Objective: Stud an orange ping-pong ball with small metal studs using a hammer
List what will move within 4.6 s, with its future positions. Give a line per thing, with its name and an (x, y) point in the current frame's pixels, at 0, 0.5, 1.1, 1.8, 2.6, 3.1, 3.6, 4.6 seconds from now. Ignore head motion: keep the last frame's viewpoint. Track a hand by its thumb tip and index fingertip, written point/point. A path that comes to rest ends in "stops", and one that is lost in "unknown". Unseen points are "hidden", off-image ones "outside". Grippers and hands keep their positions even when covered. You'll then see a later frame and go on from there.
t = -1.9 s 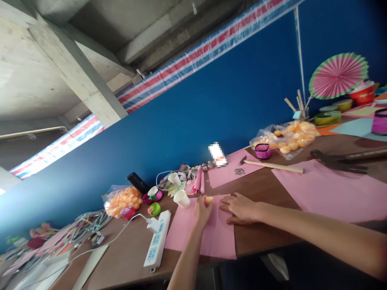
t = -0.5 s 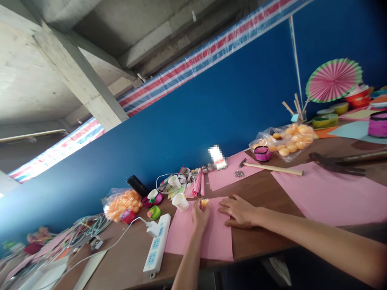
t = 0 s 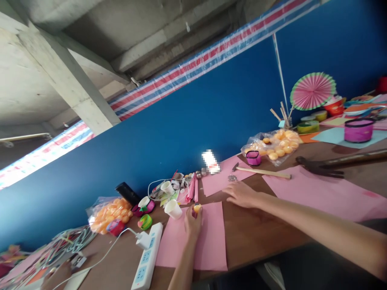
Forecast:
right hand: (228, 199)/(223, 193) (239, 177)/(237, 178) (238, 178)/(238, 180) stops

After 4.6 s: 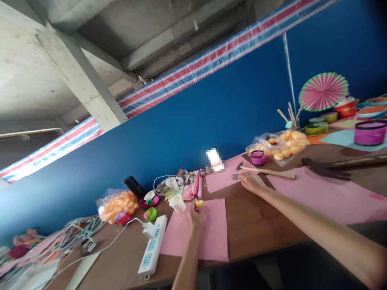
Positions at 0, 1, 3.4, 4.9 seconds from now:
orange ping-pong ball: (199, 203) (199, 203) (199, 201) (226, 188)
left hand: (202, 204)/(197, 198) (202, 204)/(198, 199) (200, 204)/(197, 196) (229, 191)/(225, 184)

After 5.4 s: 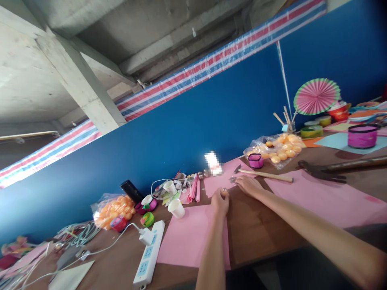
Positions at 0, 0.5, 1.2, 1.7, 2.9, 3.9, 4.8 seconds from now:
left hand: (227, 194)/(225, 189) (227, 195)/(225, 190) (226, 196)/(223, 187) (222, 192)/(218, 183) (222, 191)/(217, 184) (222, 190)/(220, 185) (226, 190)/(220, 184)

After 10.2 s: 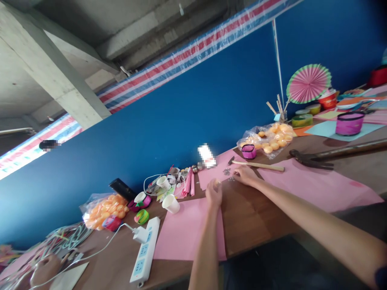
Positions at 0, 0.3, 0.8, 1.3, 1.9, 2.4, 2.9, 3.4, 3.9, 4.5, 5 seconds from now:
right hand: (233, 174)/(233, 177) (235, 171)/(234, 173) (235, 175)/(234, 176) (235, 176)/(235, 177) (236, 175)/(235, 175) (234, 170)/(233, 170) (224, 175)/(224, 177) (221, 182)/(221, 183) stops

